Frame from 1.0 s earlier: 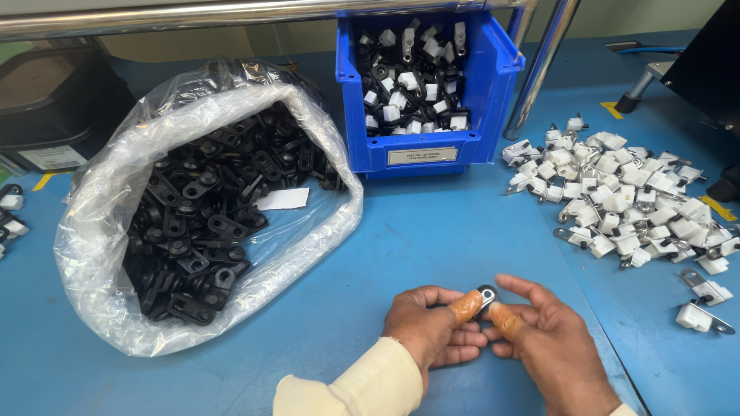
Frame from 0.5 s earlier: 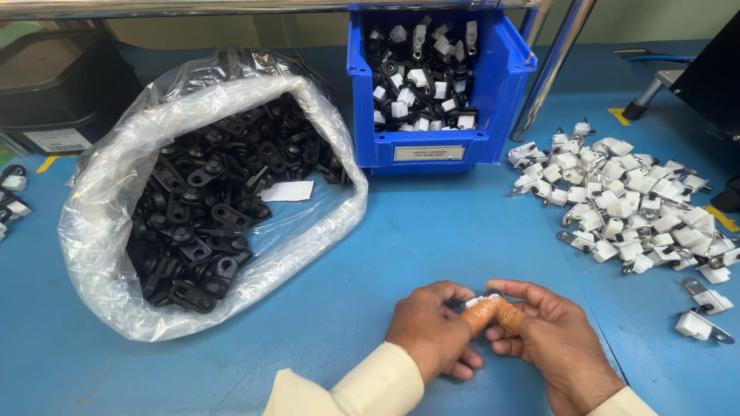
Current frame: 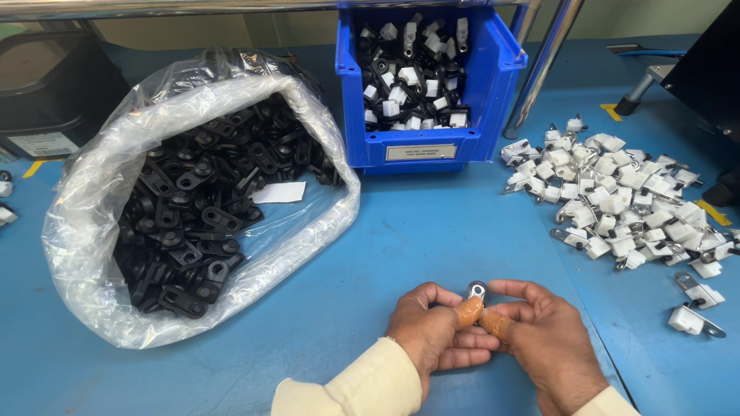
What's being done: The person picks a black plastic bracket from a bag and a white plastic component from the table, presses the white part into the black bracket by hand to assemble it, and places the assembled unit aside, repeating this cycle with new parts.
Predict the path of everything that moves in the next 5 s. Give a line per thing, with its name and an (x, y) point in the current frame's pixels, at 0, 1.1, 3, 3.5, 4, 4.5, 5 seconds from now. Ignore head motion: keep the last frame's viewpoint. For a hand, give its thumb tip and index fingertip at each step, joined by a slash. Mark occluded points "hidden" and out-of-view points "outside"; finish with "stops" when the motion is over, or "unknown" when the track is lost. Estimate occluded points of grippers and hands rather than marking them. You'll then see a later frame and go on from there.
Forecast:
black bracket with white and metal insert: (476, 297) (496, 305) hidden hidden hidden hidden hidden
white plastic component with metal tab: (689, 321) (689, 321) hidden (684, 311) (608, 308) (534, 287) (492, 284)
black plastic bracket: hidden hidden hidden hidden hidden (309, 223) (402, 280)
left hand: (471, 302)/(462, 304) (487, 306)/(475, 307) (335, 263)/(339, 253) (224, 233)/(219, 217) (232, 228)/(226, 205) (310, 222)/(300, 208) (403, 274)/(385, 272)
right hand: (485, 306)/(491, 291) (507, 310)/(501, 281) unknown

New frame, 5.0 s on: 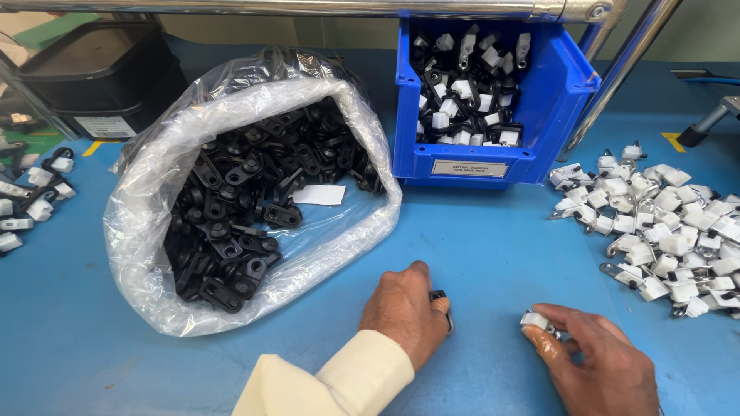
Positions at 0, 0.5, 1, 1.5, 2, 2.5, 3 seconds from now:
white plastic component with metal tab: (536, 322) (555, 309) (520, 317) (514, 318) (508, 325) (510, 310) (518, 303)
black plastic bracket: (442, 309) (506, 327) (512, 340) (506, 330) (501, 320) (496, 310) (500, 307)
left hand: (443, 303)/(424, 297) (494, 310)/(479, 304) (507, 333)/(481, 326) (488, 324)/(486, 332) (491, 309)/(488, 319) (498, 317)/(479, 317) (498, 325)/(495, 325)
right hand: (528, 333)/(538, 306) (554, 325)/(561, 300) (518, 326)/(527, 303) (510, 327)/(519, 304) (502, 333)/(508, 306) (502, 319)/(503, 290) (519, 306)/(506, 288)

